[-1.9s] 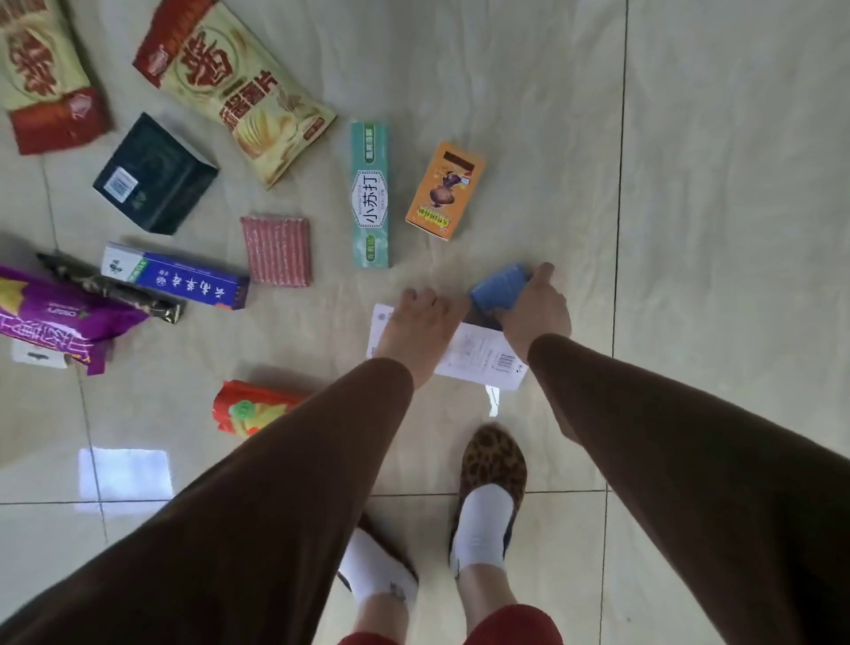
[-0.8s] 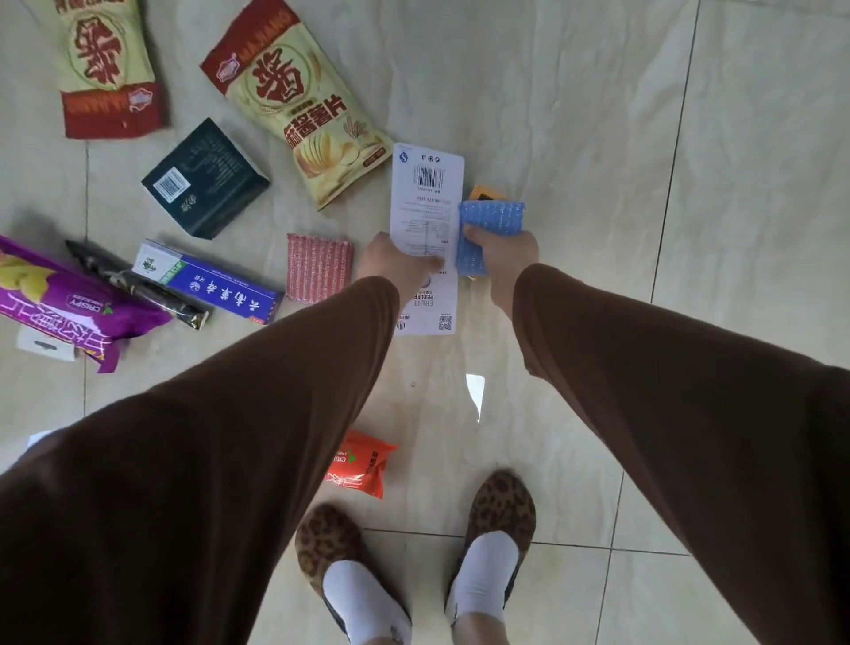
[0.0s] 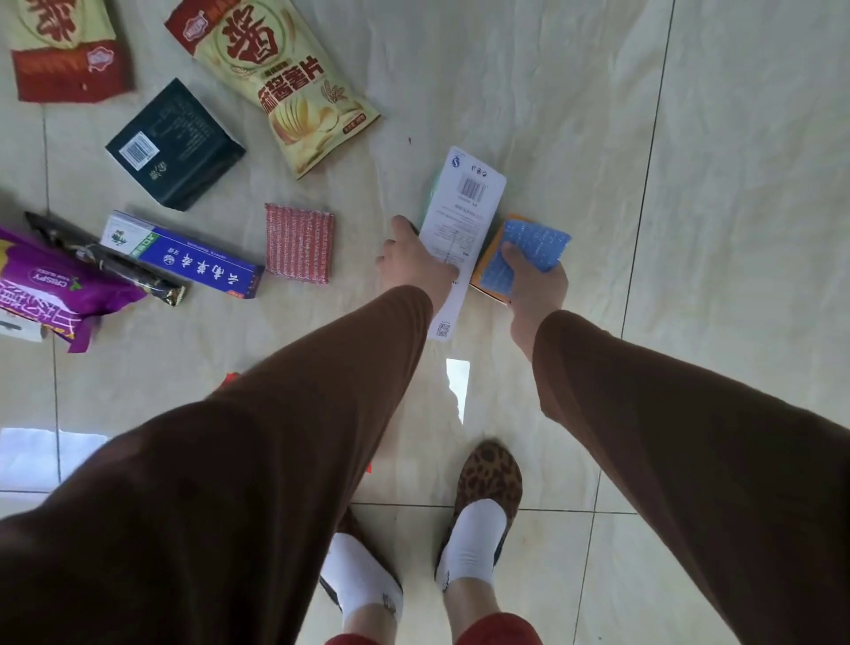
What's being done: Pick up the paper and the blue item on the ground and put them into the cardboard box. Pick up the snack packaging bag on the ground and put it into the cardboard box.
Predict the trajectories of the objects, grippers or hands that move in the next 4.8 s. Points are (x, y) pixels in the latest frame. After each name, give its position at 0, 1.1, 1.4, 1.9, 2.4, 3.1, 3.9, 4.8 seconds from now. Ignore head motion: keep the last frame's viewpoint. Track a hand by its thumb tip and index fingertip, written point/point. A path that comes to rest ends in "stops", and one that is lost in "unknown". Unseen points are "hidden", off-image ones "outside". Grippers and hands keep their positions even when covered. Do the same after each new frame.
white printed card package: (454, 242) (179, 408) outside outside outside outside outside outside
blue sponge: (526, 255) (360, 335) (168, 398) outside outside outside hidden hidden
teal toothpaste box: (430, 197) outside outside outside outside hidden hidden hidden
small orange box: (493, 255) (283, 313) outside outside outside outside stops
left hand: (453, 271)/(415, 240) outside outside outside outside outside outside outside
right hand: (502, 247)/(519, 252) (154, 525)/(221, 465) outside outside outside outside outside (177, 509)/(224, 438)

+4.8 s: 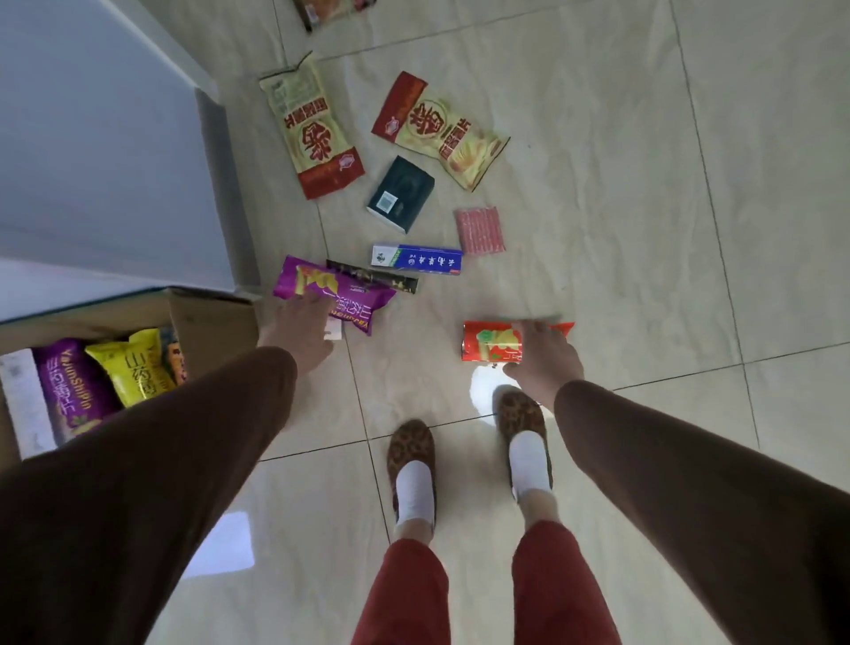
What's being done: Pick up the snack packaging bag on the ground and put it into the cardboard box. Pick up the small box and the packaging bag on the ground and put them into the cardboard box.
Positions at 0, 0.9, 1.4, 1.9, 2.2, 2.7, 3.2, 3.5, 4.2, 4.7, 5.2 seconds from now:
purple snack bag: (333, 293) (352, 314) (293, 395) (118, 513) (74, 500) (62, 410) (96, 402) stops
red-orange snack bag: (511, 342) (516, 334) (401, 363) (250, 451) (207, 442) (149, 392) (164, 383) stops
left hand: (328, 341)/(330, 304) (363, 339)/(338, 312) (299, 418)/(248, 416) (40, 588)/(0, 574) outside outside outside (39, 541)/(37, 478) (335, 391)/(321, 346) (336, 313)/(323, 295) (379, 272)/(356, 282)
right hand: (508, 366)/(515, 326) (496, 345)/(506, 303) (352, 392)/(386, 332) (106, 536)/(178, 470) (24, 524)/(116, 470) outside/(74, 442) (53, 565)/(101, 516) (179, 548)/(219, 497) (436, 369)/(455, 331) (419, 263)/(428, 235) (420, 268)/(423, 239)

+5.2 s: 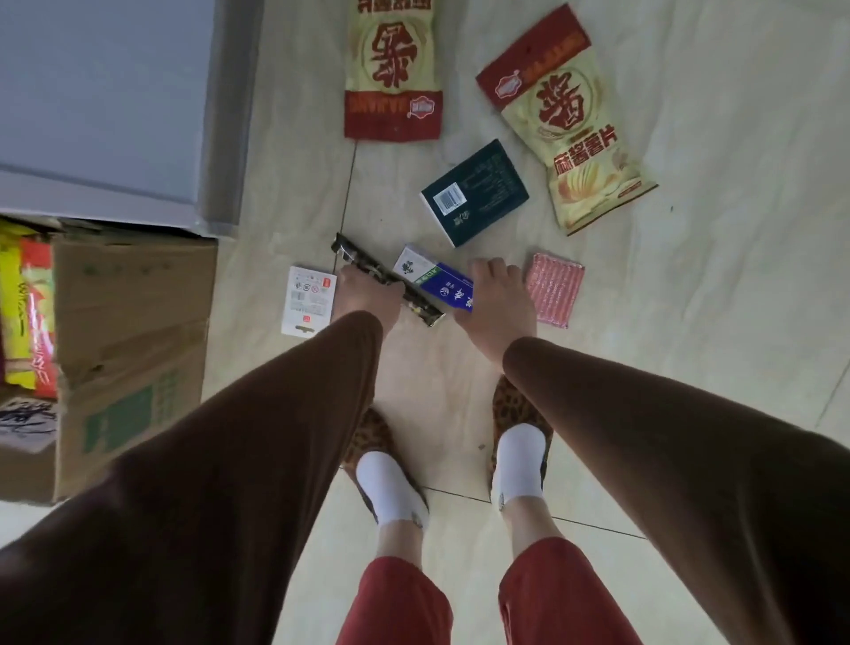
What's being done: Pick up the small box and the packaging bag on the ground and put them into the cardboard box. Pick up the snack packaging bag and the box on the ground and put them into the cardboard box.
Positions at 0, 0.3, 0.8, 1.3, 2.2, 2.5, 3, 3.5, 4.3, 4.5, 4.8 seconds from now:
black stick packet: (388, 279) (380, 277) (316, 266) (334, 282) (401, 213) (266, 272) outside outside outside outside outside
small white packet: (308, 302) (308, 302) (324, 289) (349, 313) (425, 252) (251, 361) outside outside outside hidden hidden
blue toothpaste box: (445, 283) (441, 285) (545, 304) (536, 292) (585, 238) (478, 280) (180, 466) (59, 419) (44, 291) stops
pink striped sponge: (552, 289) (552, 289) (570, 284) (571, 271) hidden hidden (150, 448) (11, 411) (11, 381) outside outside
left hand: (399, 285)/(363, 280) (400, 279)/(382, 283) (321, 311)/(296, 284) (351, 307)/(336, 301) (428, 246)/(411, 235) (251, 363)/(225, 329) outside outside outside outside outside
right hand: (452, 308)/(474, 270) (443, 316)/(465, 278) (530, 303)/(561, 295) (520, 279)/(548, 272) (594, 209)/(630, 176) (428, 292)/(482, 240) outside outside outside outside outside

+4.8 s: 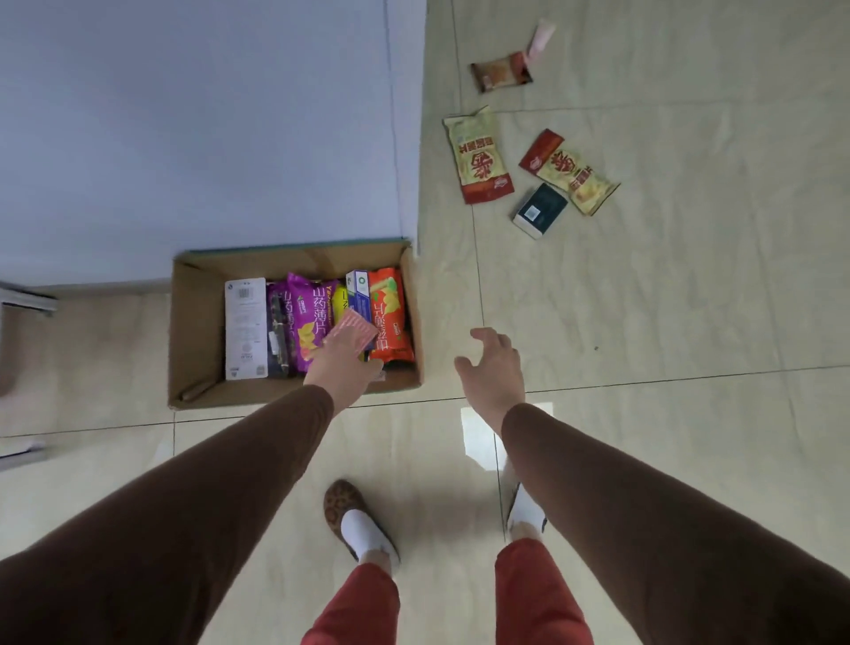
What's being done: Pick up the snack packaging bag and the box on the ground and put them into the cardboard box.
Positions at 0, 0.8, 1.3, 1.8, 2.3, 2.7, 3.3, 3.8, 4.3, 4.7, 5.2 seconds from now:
dark green box: (539, 210) (539, 210) (539, 210) (540, 210) (536, 191) (494, 135) (497, 135) (509, 92) (501, 108) (522, 114) (553, 181)
yellow and red chip bag: (568, 172) (568, 172) (568, 172) (559, 170) (555, 163) (509, 78) (486, 86) (532, 32) (528, 55) (572, 90) (604, 146)
yellow and red chip bag: (478, 156) (478, 156) (478, 156) (478, 156) (478, 156) (478, 156) (480, 143) (495, 100) (489, 115) (507, 122) (539, 194)
small clear snack packet: (501, 72) (501, 72) (501, 72) (501, 72) (501, 72) (501, 72) (525, 66) (545, 62) (553, 78) (611, 106) (657, 170)
left hand: (377, 362)/(367, 340) (610, 233)/(584, 217) (585, 172)/(561, 163) (552, 204)/(523, 192) (549, 179)/(528, 182) (509, 110)/(485, 134) (505, 117)/(482, 128) (520, 70)/(501, 86) (510, 92)/(495, 97) (535, 95)/(513, 104) (569, 166)/(536, 167)
right hand: (465, 358)/(473, 333) (679, 220)/(674, 209) (633, 145)/(631, 141) (574, 164)/(586, 151) (562, 162)/(573, 164) (521, 74)/(528, 76) (500, 74)/(496, 75) (525, 30)/(553, 21) (526, 56)/(539, 49) (575, 87)/(581, 78) (614, 146)/(616, 128)

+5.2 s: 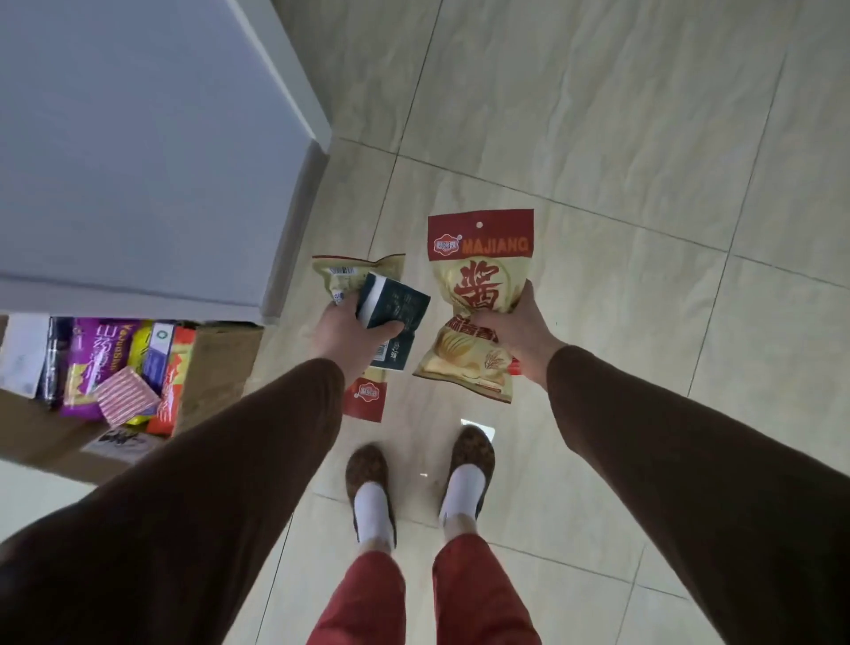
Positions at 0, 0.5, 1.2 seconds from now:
dark green box: (390, 322) (273, 481) outside
yellow and red chip bag: (475, 301) (344, 459) (21, 579)
yellow and red chip bag: (360, 335) (249, 488) outside
small clear snack packet: (514, 366) (403, 521) outside
left hand: (399, 320)/(371, 299) (281, 481)/(257, 454) outside
right hand: (467, 318)/(496, 285) (343, 471)/(380, 416) (32, 584)/(102, 514)

